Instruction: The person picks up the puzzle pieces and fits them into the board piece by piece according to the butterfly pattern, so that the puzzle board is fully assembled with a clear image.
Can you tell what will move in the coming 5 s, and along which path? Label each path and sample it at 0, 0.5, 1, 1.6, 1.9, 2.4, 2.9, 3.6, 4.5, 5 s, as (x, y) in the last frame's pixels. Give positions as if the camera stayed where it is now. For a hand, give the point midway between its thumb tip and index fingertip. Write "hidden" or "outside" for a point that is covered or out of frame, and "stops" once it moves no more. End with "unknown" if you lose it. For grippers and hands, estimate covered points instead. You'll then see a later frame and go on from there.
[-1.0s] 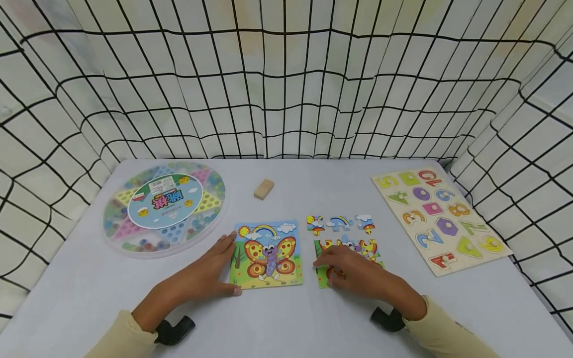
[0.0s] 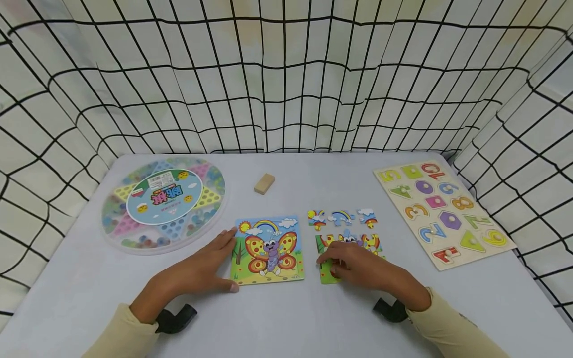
green corner puzzle piece with orange wing: (328, 272) (325, 269) (308, 263) (285, 258) (267, 260) (253, 262) (244, 267) stops
right hand: (313, 267) (310, 263) (294, 252) (272, 247) (256, 248) (241, 250) (237, 255) (236, 258) (241, 253) (255, 245)

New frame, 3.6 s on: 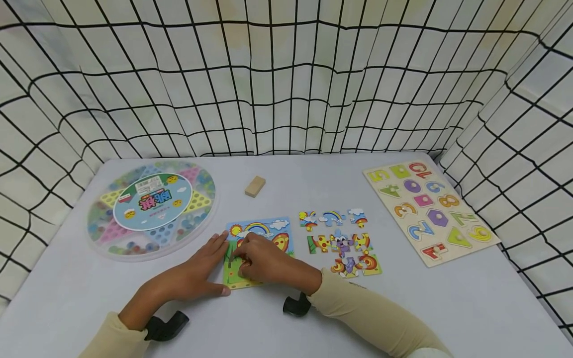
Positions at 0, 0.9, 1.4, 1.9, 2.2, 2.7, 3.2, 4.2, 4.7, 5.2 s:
right hand: (227, 262) (232, 256) (246, 248) (272, 248) (286, 249) (305, 251) (322, 252) (331, 265) stops

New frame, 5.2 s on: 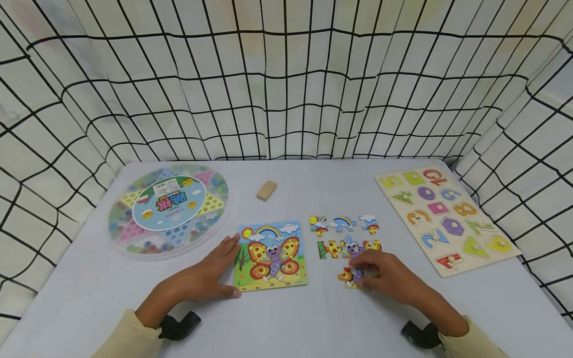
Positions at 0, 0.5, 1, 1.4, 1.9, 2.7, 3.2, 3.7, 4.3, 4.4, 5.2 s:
puzzle piece with purple butterfly body: (354, 275) (354, 277) (356, 279) (353, 282) (344, 276) (310, 269) (295, 267) (284, 267) (272, 271) stops
right hand: (342, 273) (340, 276) (340, 277) (340, 278) (331, 271) (298, 262) (284, 260) (269, 259) (256, 264) stops

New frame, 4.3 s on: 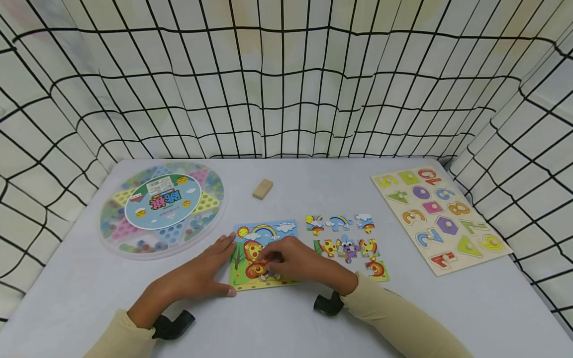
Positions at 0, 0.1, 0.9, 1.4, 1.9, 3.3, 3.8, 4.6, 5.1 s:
right hand: (252, 264) (251, 264) (250, 265) (249, 265) (248, 265) (300, 248) (330, 249) (360, 257) (370, 260)

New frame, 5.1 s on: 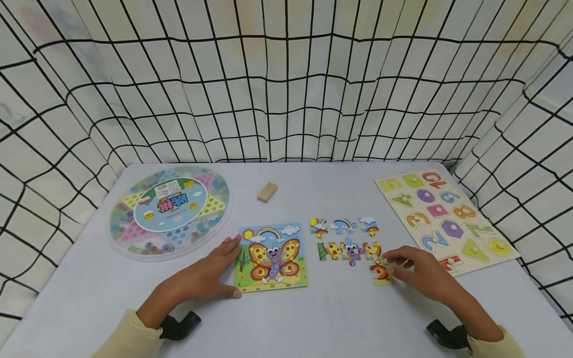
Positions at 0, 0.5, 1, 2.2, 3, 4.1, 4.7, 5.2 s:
green corner puzzle piece with orange wing: (381, 273) (381, 272) (379, 274) (373, 268) (350, 265) (311, 267) (297, 269) (293, 268)
right hand: (374, 262) (371, 262) (366, 266) (362, 257) (338, 252) (299, 255) (287, 259) (280, 256)

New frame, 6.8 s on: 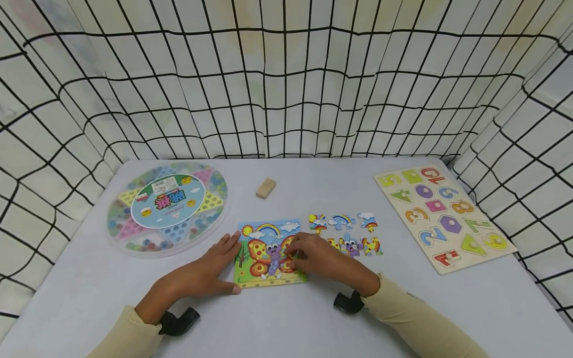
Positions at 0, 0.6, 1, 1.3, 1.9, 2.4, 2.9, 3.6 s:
right hand: (276, 259) (281, 251) (297, 241) (308, 239) stops

